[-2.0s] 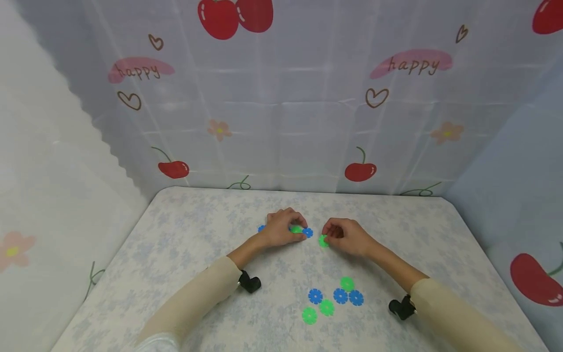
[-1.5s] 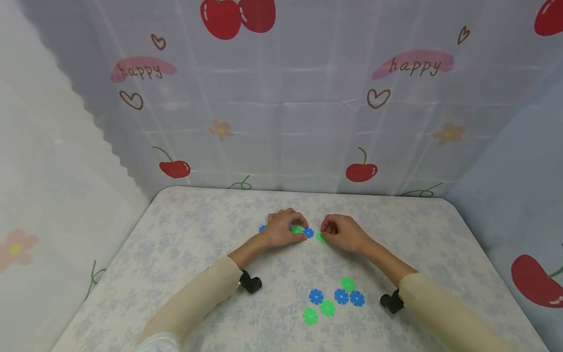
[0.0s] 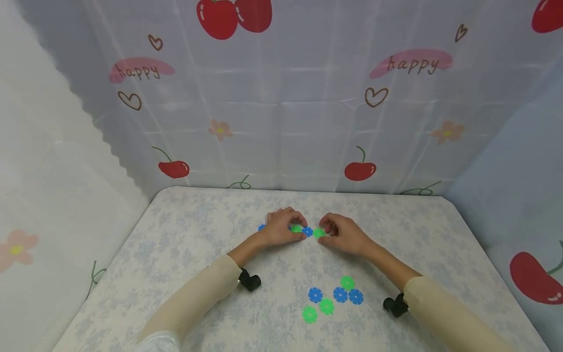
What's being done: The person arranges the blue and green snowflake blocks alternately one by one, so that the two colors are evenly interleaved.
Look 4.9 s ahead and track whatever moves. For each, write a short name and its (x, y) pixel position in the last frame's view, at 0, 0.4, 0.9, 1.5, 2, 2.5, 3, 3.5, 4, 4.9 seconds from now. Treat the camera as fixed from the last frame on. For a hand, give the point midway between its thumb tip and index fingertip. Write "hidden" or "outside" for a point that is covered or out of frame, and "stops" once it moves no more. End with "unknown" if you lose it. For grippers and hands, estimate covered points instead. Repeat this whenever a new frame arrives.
blue snowflake block: (315, 294) (315, 294) (315, 294) (315, 293) (317, 288) (323, 275) (331, 255) (331, 239) stops
left hand: (308, 231) (310, 232) (320, 233) stops
right hand: (322, 235) (328, 254) (323, 279) (314, 296) (317, 286) (324, 271) (333, 251) (335, 236) stops

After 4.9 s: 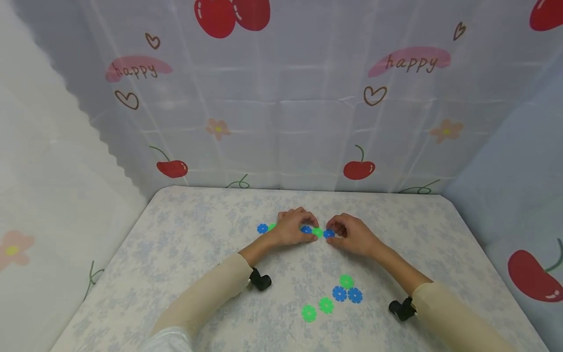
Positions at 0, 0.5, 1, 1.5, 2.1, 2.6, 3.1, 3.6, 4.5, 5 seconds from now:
green snowflake block: (309, 313) (309, 313) (309, 313) (309, 311) (316, 294) (334, 265) (343, 242) (341, 235) stops
left hand: (320, 232) (320, 232) (327, 232) (333, 234) stops
right hand: (330, 235) (331, 274) (318, 310) (311, 314) (320, 292) (339, 261) (347, 238) (345, 233) (342, 236) (344, 252)

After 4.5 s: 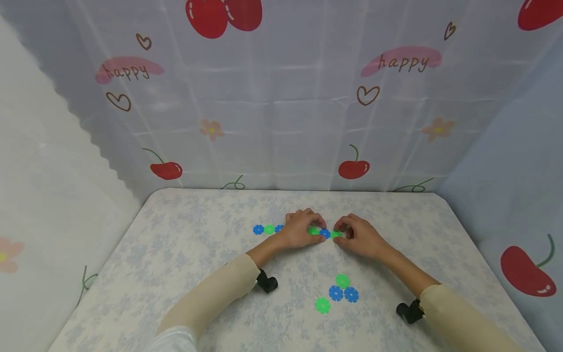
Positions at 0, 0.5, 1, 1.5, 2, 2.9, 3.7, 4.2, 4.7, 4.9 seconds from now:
blue snowflake block: (336, 292) (336, 292) (336, 292) (336, 292) (336, 289) (352, 245) (349, 236) stops
left hand: (327, 234) (328, 234) (332, 234) (339, 235) stops
right hand: (338, 236) (339, 252) (337, 291) (337, 292) (336, 285) (355, 240) (351, 234) stops

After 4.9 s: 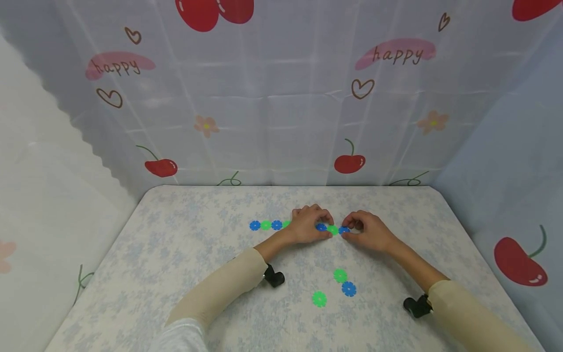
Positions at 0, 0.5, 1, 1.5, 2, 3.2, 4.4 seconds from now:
green snowflake block: (319, 298) (319, 298) (319, 298) (318, 297) (322, 294) (361, 240) (357, 232)
left hand: (335, 230) (335, 230) (334, 230) (335, 230) (336, 230) (346, 232) (346, 231)
right hand: (346, 232) (345, 229) (326, 275) (320, 299) (324, 291) (366, 238) (360, 233)

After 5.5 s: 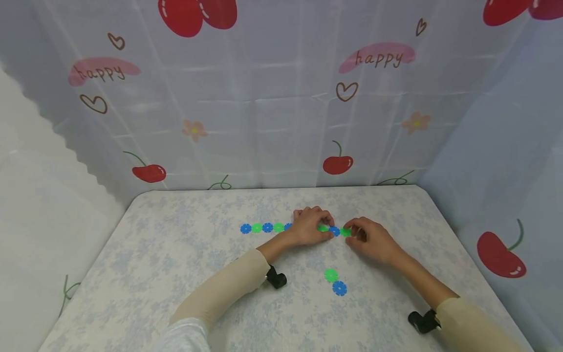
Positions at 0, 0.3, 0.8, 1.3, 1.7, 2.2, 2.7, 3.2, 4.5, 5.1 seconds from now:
blue snowflake block: (340, 288) (340, 288) (340, 288) (342, 286) (347, 281) (359, 259) (361, 241) (358, 232) stops
right hand: (349, 236) (346, 253) (340, 283) (341, 287) (348, 281) (362, 258) (365, 238) (360, 229) (357, 232) (335, 270)

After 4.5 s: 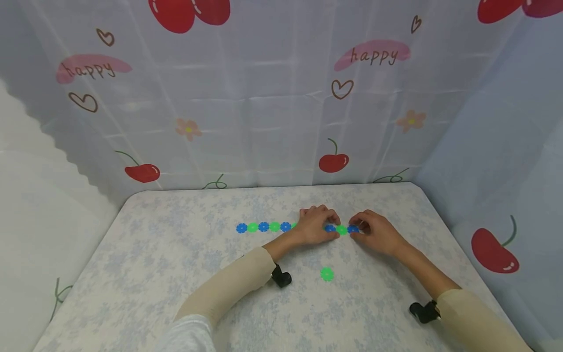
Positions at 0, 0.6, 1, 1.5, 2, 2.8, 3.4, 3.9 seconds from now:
green snowflake block: (327, 274) (327, 274) (329, 275) (344, 265) (363, 248) (366, 231) stops
left hand: (341, 230) (342, 230) (342, 230) (344, 231) (351, 231) stops
right hand: (354, 231) (331, 269) (329, 278) (345, 267) (365, 250) (367, 232) stops

